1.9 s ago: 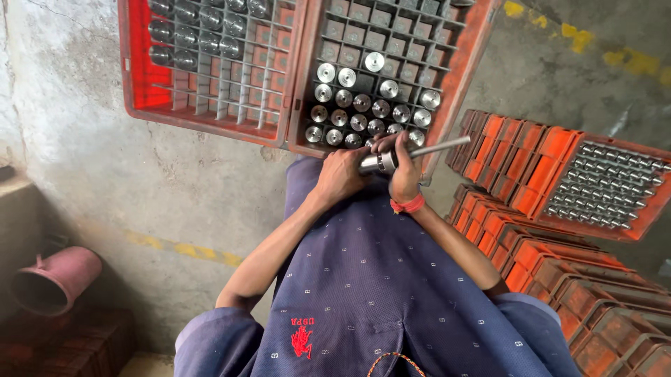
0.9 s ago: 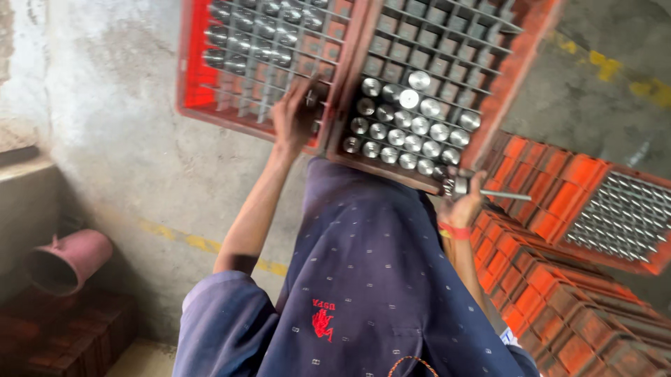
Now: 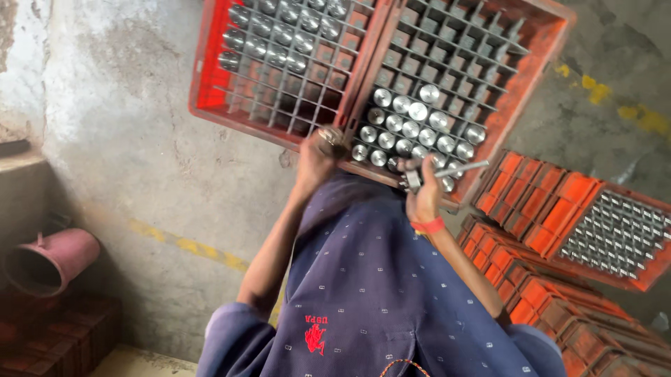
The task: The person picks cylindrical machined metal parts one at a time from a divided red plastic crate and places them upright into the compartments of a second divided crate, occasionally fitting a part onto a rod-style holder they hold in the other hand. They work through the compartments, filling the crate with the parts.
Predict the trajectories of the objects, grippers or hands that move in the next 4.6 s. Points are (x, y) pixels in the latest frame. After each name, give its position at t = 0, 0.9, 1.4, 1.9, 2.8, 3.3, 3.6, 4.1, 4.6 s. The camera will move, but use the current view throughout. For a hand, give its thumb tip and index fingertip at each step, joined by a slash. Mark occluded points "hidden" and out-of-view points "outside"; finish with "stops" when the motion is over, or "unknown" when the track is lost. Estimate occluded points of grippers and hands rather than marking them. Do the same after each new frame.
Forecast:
rod-style metal holder: (428, 177) (509, 182) (496, 197) (471, 182) (427, 180) (443, 187) (507, 202) (480, 209) (449, 186)
cylindrical metal part: (332, 140) (425, 149) (456, 126) stops
cylindrical metal part: (230, 61) (230, 61) (230, 61) (230, 61) (386, 186) (412, 193) (431, 105) (447, 100) (447, 100)
left hand: (346, 147)/(348, 147) (406, 160)/(422, 132) (390, 142)/(410, 128) (240, 67)/(225, 38) (377, 195)/(377, 180) (402, 201)/(399, 187) (404, 117)/(420, 92) (303, 82)/(296, 65) (278, 67)/(262, 40)
right hand: (433, 156)/(415, 165) (524, 166)/(498, 167) (507, 182)/(487, 184) (481, 165)/(471, 166) (435, 158)/(412, 170) (451, 169)/(429, 180) (519, 187)/(504, 185) (492, 194)/(472, 196) (456, 169)/(441, 173)

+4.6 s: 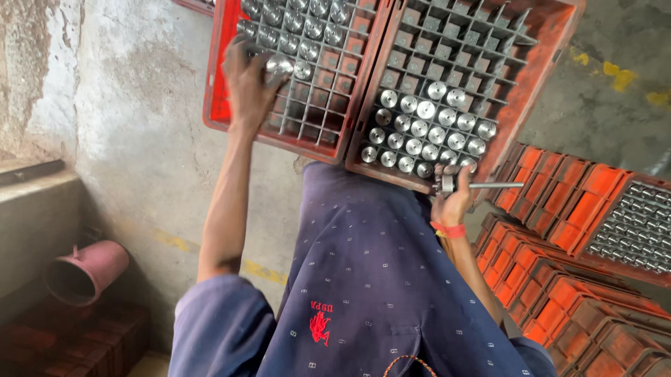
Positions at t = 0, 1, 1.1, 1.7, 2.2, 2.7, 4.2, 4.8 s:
rod-style metal holder: (464, 184) (447, 180) (457, 177) (488, 190) (464, 181) (434, 170) (486, 190) (454, 179)
cylindrical metal part: (278, 66) (422, 187) (423, 182) (396, 77) stops
cylindrical metal part: (302, 70) (302, 70) (302, 70) (302, 70) (302, 72) (353, 132) (418, 84) (418, 84)
cylindrical metal part: (264, 60) (264, 60) (264, 60) (264, 60) (264, 60) (264, 60) (264, 60) (251, 80)
left hand: (286, 77)/(270, 52) (417, 199)/(409, 184) (414, 195)/(404, 170) (357, 89)/(369, 72) (312, 72)/(290, 53) (372, 137)/(361, 135) (306, 75)/(287, 49) (267, 90)/(245, 70)
right hand: (471, 167)/(455, 172) (448, 163)/(427, 174) (465, 158)/(447, 163) (496, 173)/(479, 175) (471, 162)/(455, 167) (439, 149)/(418, 160) (495, 169)/(476, 174) (460, 156)/(443, 163)

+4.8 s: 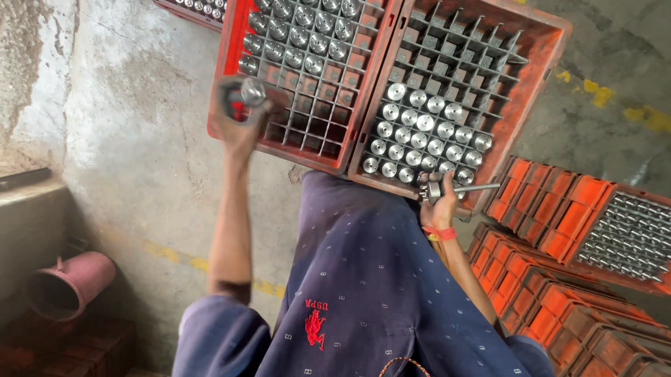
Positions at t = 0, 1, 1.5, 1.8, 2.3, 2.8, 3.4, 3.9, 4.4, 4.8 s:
rod-style metal holder: (449, 190) (512, 190) (500, 203) (488, 204) (463, 194) (443, 182) (516, 193) (510, 212) (474, 201) (446, 187)
cylindrical metal part: (255, 93) (437, 147) (471, 117) stops
cylindrical metal part: (248, 65) (248, 65) (248, 65) (248, 65) (233, 87) (402, 188) (450, 154) (490, 123) stops
cylindrical metal part: (313, 64) (313, 64) (313, 64) (313, 64) (313, 64) (313, 64) (313, 64) (313, 64) (315, 65) (337, 113)
left hand: (269, 103)/(248, 82) (429, 158)/(434, 133) (394, 116)/(402, 97) (256, 80)/(221, 38) (246, 90)/(224, 79) (398, 201)/(399, 181) (429, 167)/(445, 137) (408, 122)/(423, 103) (323, 68)/(308, 43) (356, 117)/(349, 117)
right hand: (455, 167)/(438, 174) (523, 175)/(499, 176) (513, 182)/(496, 183) (499, 186)/(484, 187) (467, 173)/(451, 179) (448, 161)/(427, 174) (533, 177)/(508, 175) (524, 193)/(503, 194) (484, 182)/(470, 184) (453, 167)/(437, 172)

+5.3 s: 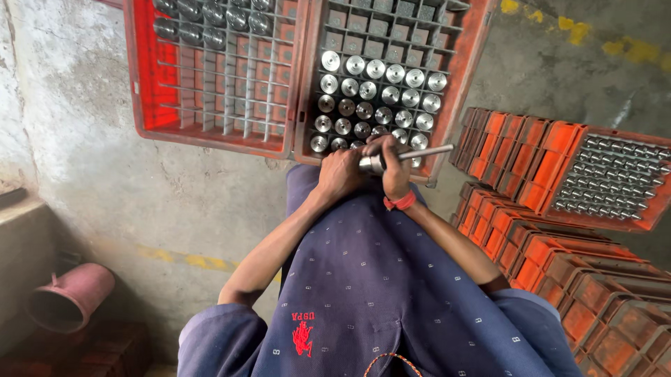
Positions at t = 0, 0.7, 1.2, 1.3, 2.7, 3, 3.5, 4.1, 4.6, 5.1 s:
rod-style metal holder: (394, 159) (470, 149) (452, 168) (440, 162) (440, 138) (463, 144) (447, 164) (420, 160) (397, 143) (436, 140)
cylindrical metal part: (368, 164) (333, 30) stops
cylindrical metal part: (214, 39) (214, 39) (214, 39) (212, 36) (365, 137) (339, 9) stops
cylindrical metal part: (190, 34) (190, 34) (190, 34) (190, 34) (190, 34) (190, 34) (190, 34) (177, 56) (362, 161) (371, 139)
left hand: (371, 171)/(369, 152) (318, 47)/(332, 27) (228, 46)/(202, 17) (233, 41)/(208, 14) (362, 153)/(352, 126) (325, 21)/outside (234, 28)/(221, 12) (203, 78)/(176, 52) (368, 174)/(364, 154) (371, 154)/(365, 128)
right hand: (391, 134)/(374, 150) (481, 126)/(461, 133) (460, 147)/(447, 149) (446, 141)/(429, 147) (448, 114)/(432, 121) (472, 122)/(455, 128) (456, 140)/(440, 145) (423, 138)/(408, 147) (398, 121)/(380, 137) (444, 118)/(426, 124)

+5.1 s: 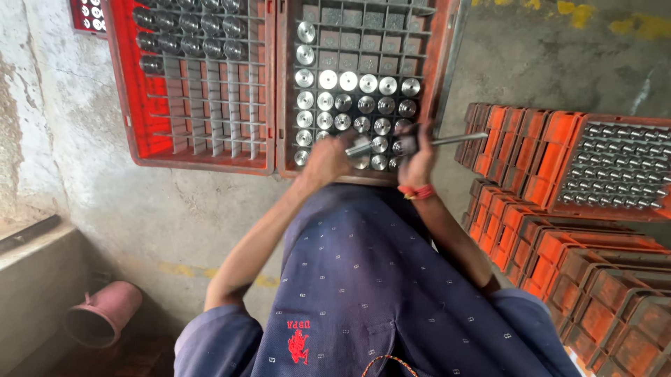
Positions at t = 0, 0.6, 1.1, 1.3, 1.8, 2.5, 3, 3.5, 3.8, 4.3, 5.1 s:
rod-style metal holder: (426, 143) (449, 161) (430, 168) (422, 168) (378, 154) (450, 148) (438, 161) (421, 163) (411, 169) (382, 156) (456, 149)
cylindrical metal part: (358, 149) (306, 3) stops
cylindrical metal part: (151, 65) (151, 65) (151, 65) (140, 67) (323, 160) (351, 130) outside stops
cylindrical metal part: (235, 51) (235, 51) (235, 51) (235, 51) (235, 51) (235, 51) (235, 51) (235, 51) (216, 69) (351, 171) (326, 57)
left hand: (364, 162)/(356, 137) (304, 40)/(309, 25) (185, 61)/(158, 47) (165, 71)/(140, 58) (337, 167)/(330, 152) (349, 140)/(348, 113) (308, 30)/(316, 6) (261, 45)/(237, 20) (223, 84)/(205, 59) (358, 177)/(353, 167) (328, 66)/(331, 38)
right hand: (431, 121)/(414, 128) (456, 141)/(442, 144) (436, 145)/(423, 153) (424, 147)/(417, 151) (374, 134)/(365, 145) (455, 128)/(450, 123) (446, 137)/(430, 143) (423, 139)/(415, 141) (410, 145)/(404, 148) (378, 134)/(363, 153) (461, 127)/(450, 130)

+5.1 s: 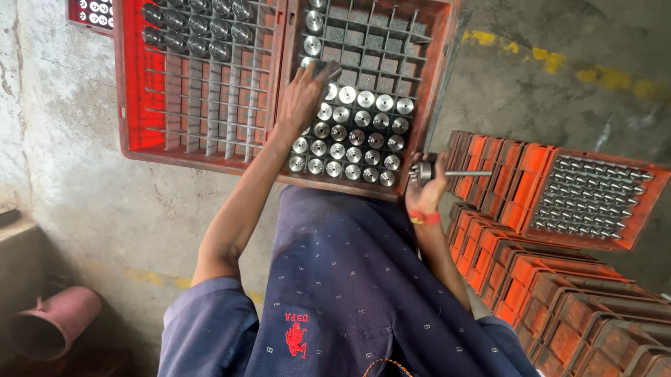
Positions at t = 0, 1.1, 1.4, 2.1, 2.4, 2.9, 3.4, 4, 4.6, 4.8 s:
rod-style metal holder: (441, 172) (391, 178) (380, 170) (440, 164) (442, 172) (425, 189) (405, 185) (376, 175) (461, 171) (447, 175)
cylindrical metal part: (220, 51) (219, 81) (330, 172) (347, 141) (331, 48) stops
cylindrical metal part: (198, 46) (198, 46) (198, 46) (198, 46) (198, 46) (198, 46) (190, 60) (346, 186) (335, 74) (333, 31)
left hand: (327, 83)/(333, 57) (211, 98)/(213, 75) (340, 180)/(334, 159) (355, 153)/(353, 122) (333, 52)/(338, 20) (229, 56)/(214, 36) (217, 67)/(191, 49) (350, 197)/(348, 181) (345, 82)/(339, 54) (331, 40)/(343, 16)
right hand: (447, 151)/(437, 153) (392, 156)/(381, 163) (380, 148)/(365, 162) (447, 142)/(436, 143) (449, 152)/(431, 157) (432, 165)/(415, 172) (408, 159)/(393, 169) (373, 154)/(358, 170) (474, 150)/(455, 150) (457, 154)/(437, 158)

